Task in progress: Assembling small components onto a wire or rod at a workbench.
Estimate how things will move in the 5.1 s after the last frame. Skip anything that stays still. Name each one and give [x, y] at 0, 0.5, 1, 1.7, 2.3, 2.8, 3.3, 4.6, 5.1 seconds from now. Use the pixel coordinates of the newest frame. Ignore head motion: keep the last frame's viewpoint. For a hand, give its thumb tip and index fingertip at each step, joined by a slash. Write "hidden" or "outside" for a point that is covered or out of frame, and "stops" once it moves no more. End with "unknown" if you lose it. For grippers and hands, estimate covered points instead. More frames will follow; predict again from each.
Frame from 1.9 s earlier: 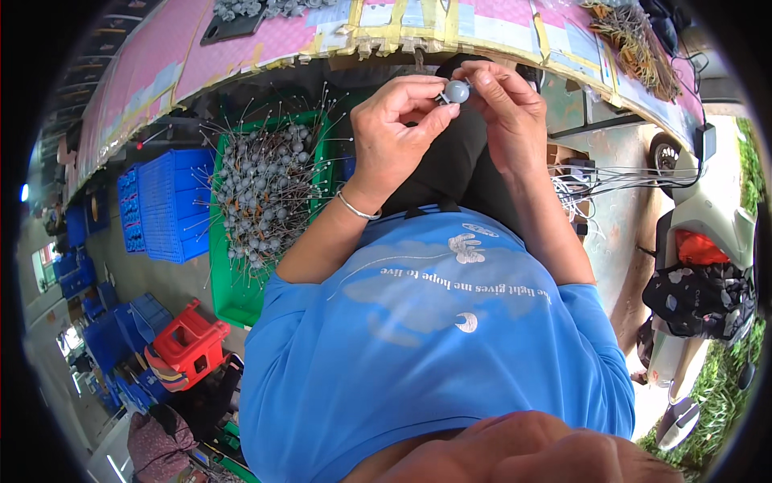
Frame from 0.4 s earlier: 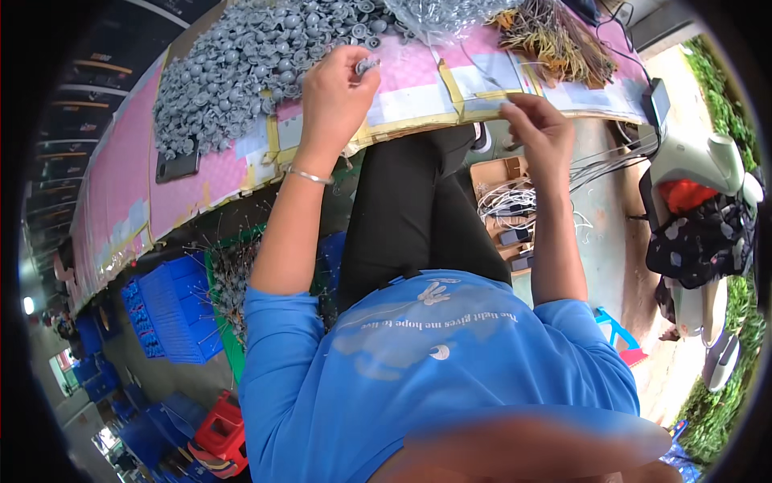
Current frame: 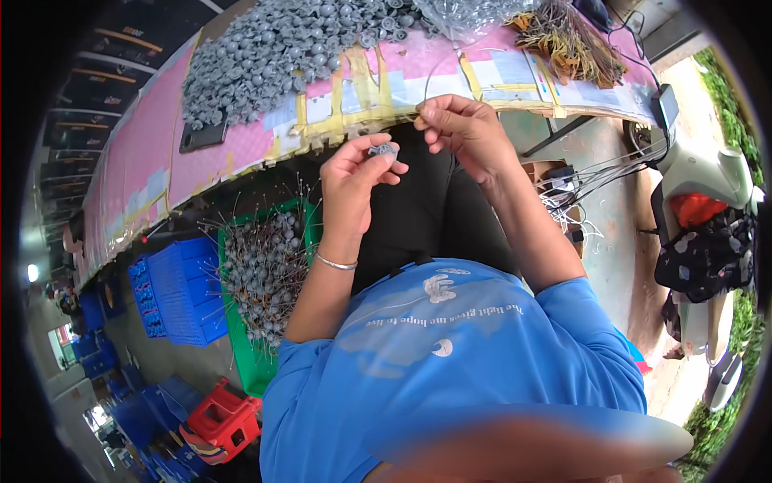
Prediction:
gray plastic half-shell base: [381, 152] [397, 161] [390, 168] [425, 199] [419, 178] [405, 185] [397, 182] [392, 190] [408, 171]
thin wire with orange strip: [425, 106] [413, 166] [410, 189] [436, 220] [462, 206] [434, 198] [426, 201] [364, 165] [398, 137]
gray plastic dome cap: hidden hidden hidden hidden hidden hidden [423, 42] [401, 183] [413, 168]
left hand: [387, 153]/[387, 136] [395, 174]/[395, 142] [381, 167]/[389, 149] [415, 192]/[429, 178] [422, 195]/[412, 159] [409, 202]/[403, 170] [402, 198]/[394, 166] [399, 198]/[388, 178] [406, 184]/[406, 150]
right hand: [429, 109]/[426, 110] [418, 165]/[418, 161] [424, 185]/[422, 182] [427, 168]/[409, 171] [416, 150]/[405, 151] [398, 33]/[397, 26] [428, 43]/[428, 42] [413, 189]/[406, 179] [427, 166]/[415, 157]

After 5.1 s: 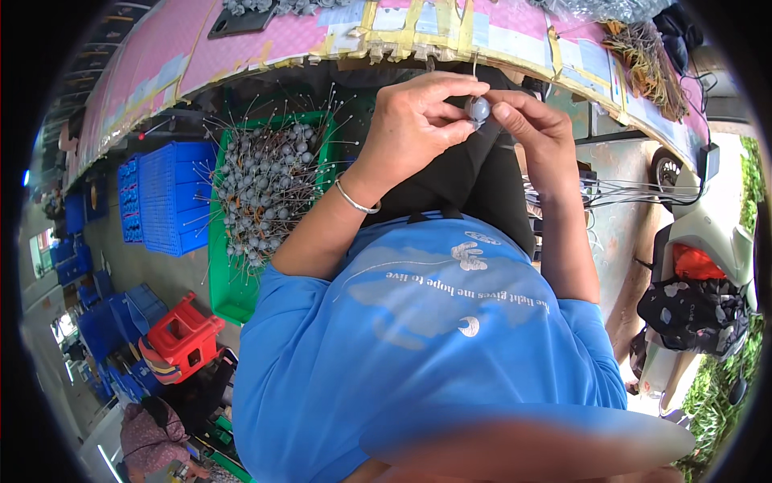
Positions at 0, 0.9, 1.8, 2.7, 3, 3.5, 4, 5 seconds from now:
gray plastic half-shell base: [474, 110] [472, 118] [425, 145] hidden hidden hidden hidden hidden
thin wire with orange strip: [475, 72] [502, 113] [451, 129] hidden hidden hidden hidden hidden
gray plastic dome cap: [480, 109] [477, 117] [430, 143] hidden hidden hidden hidden hidden
gray plastic half-shell base: hidden hidden hidden hidden hidden [437, 41] [470, 96] [492, 161]
thin wire with orange strip: hidden hidden hidden hidden [524, 66] [521, 76] [478, 119] [501, 192]
left hand: [466, 122]/[480, 88] [468, 134]/[459, 118] [420, 157]/[419, 137] [384, 30]/[379, 10] outside [441, 51]/[443, 32] [463, 103]/[471, 81] [488, 145]/[500, 137]
right hand: [497, 112]/[485, 99] [498, 122]/[490, 106] [472, 120]/[458, 116] [561, 38]/[567, 44] [532, 69]/[525, 71] [529, 82]/[527, 81] [487, 126]/[487, 127] [503, 121]/[483, 117]

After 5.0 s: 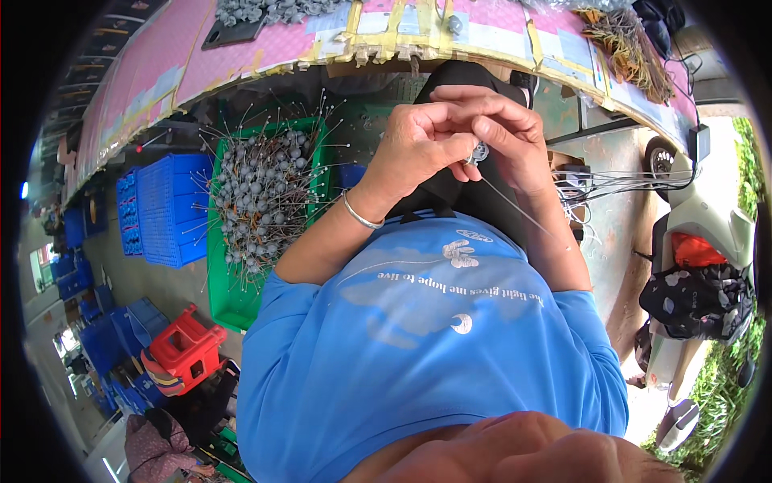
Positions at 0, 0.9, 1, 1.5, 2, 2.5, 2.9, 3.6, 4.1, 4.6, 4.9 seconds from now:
gray plastic half-shell base: [478, 152] [453, 129] [454, 136] [456, 140] [448, 122] [453, 122] [456, 118] [471, 103] [457, 116] [430, 136] [420, 129]
thin wire with orange strip: [489, 182] [479, 156] [480, 163] [480, 161] [477, 143] [429, 86] [441, 81] [483, 76] [486, 111] [462, 127] [450, 116]
gray plastic dome cap: hidden hidden hidden [501, 12] [479, 32] [464, 120] [464, 115] [475, 100] [461, 114] [434, 135] [425, 128]
left hand: [472, 137]/[484, 129] [454, 148]/[458, 111] [455, 154]/[459, 119] [457, 159]/[460, 128] [454, 144]/[450, 110] [459, 141]/[452, 106] [455, 131]/[462, 99] [476, 124]/[473, 84] [447, 132]/[441, 114] [422, 142]/[423, 126] [412, 136]/[413, 118]
right hand: [485, 113]/[466, 110] [457, 73]/[451, 71] [477, 30]/[477, 27] [502, 4]/[505, 3] [491, 41]/[491, 29] [475, 131]/[468, 115] [474, 125]/[469, 111] [489, 95]/[474, 88] [485, 117]/[472, 100] [453, 139]/[444, 123] [467, 107]/[453, 105]

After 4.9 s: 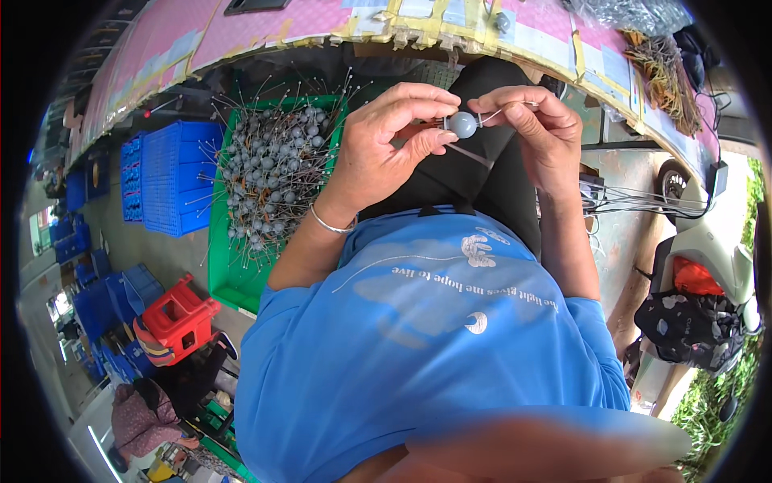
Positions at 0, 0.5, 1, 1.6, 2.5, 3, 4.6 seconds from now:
gray plastic half-shell base: [502, 22] [502, 22] [487, 20] [468, 18] [490, 103] [486, 117] [483, 124]
thin wire with orange strip: hidden hidden hidden [576, 37] [491, 117] [479, 115] [509, 147]
left hand: [451, 131]/[454, 112] [244, 166]/[230, 148] [477, 32]/[503, 27] [474, 29]/[471, 9] [486, 106]/[496, 80] [479, 104]/[494, 96] [478, 144]/[487, 114]
right hand: [510, 110]/[496, 105] [485, 112]/[473, 95] [578, 101]/[574, 89] [582, 57]/[583, 58] [501, 129]/[503, 122] [488, 157]/[482, 152] outside

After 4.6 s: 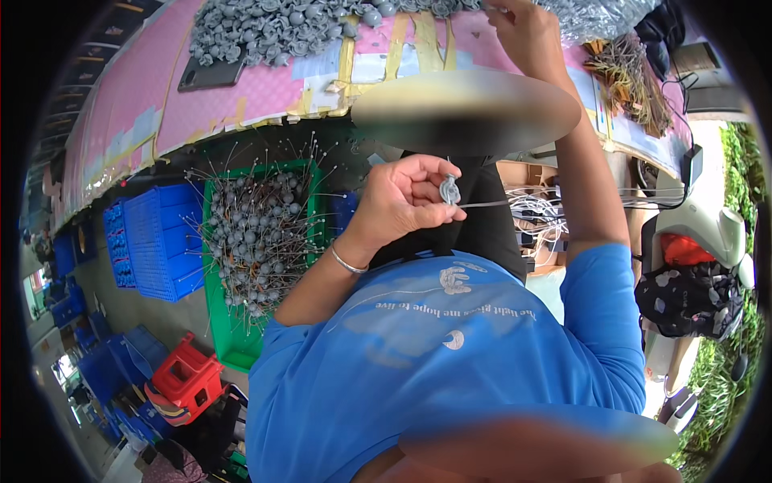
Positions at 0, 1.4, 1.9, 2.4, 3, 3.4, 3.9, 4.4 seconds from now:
gray plastic half-shell base: [449, 191] [445, 174] [447, 189] [454, 183] [463, 174] [454, 209] [420, 198] hidden
thin wire with orange strip: [478, 205] [420, 131] [471, 158] [482, 162] [496, 167] [484, 209] [442, 183] hidden
gray plastic dome cap: hidden [458, 164] [457, 185] [462, 179] [470, 171] [459, 207] [425, 197] hidden
left hand: [447, 210]/[452, 174] [454, 194]/[443, 153] [447, 197]/[452, 168] [471, 197]/[485, 157] [462, 189]/[451, 166] [450, 223]/[445, 201] [411, 215]/[405, 194] [226, 266]/[207, 254]
right hand: [483, 20]/[482, 11] [469, 178]/[463, 155] [463, 199]/[461, 184] [500, 178]/[478, 157] [487, 180]/[476, 154] [475, 217]/[467, 191] [457, 170]/[440, 166] [433, 164]/[416, 154]

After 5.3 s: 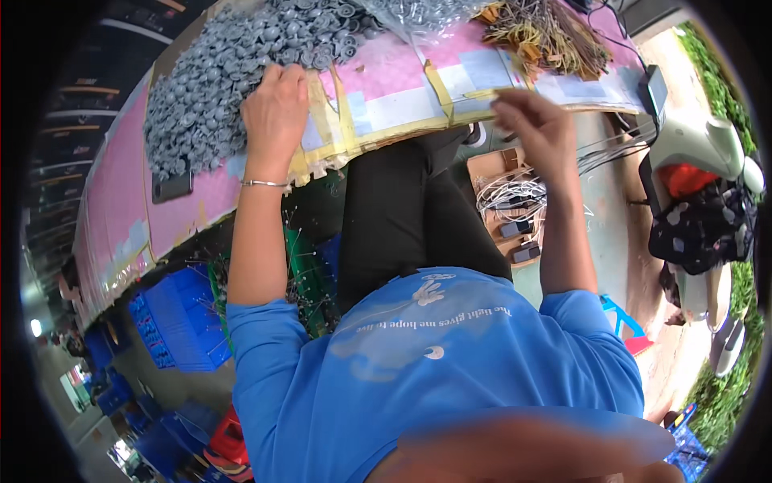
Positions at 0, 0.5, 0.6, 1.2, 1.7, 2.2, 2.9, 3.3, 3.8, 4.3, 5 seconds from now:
gray plastic half-shell base: hidden [309, 141] [335, 167] [375, 192] [369, 203] [402, 237] [390, 219] [380, 234] [363, 221] [328, 207] [380, 224]
thin wire with orange strip: hidden [505, 53] [492, 55] [388, 210] [393, 222] [393, 230] [380, 184] [406, 247] [388, 232] [370, 227] [342, 197]
gray plastic dome cap: hidden hidden hidden hidden hidden hidden hidden hidden [387, 48] [338, 174] [386, 218]
left hand: [306, 80]/[300, 78] [325, 144]/[317, 124] [342, 172]/[338, 150] [372, 201]/[367, 171] [363, 208]/[365, 182] [385, 231]/[398, 213] [396, 242]/[382, 203] [385, 252]/[381, 218] [367, 238]/[362, 205] [337, 222]/[322, 188] [388, 231]/[374, 207]
right hand: [498, 110]/[496, 97] [506, 59]/[509, 56] [484, 64]/[483, 60] [396, 214]/[401, 197] [402, 227]/[403, 206] [395, 204]/[376, 198] [384, 189]/[380, 194] [361, 67]/[360, 54] [393, 51]/[390, 38] [347, 182]/[340, 158] [399, 228]/[391, 213]

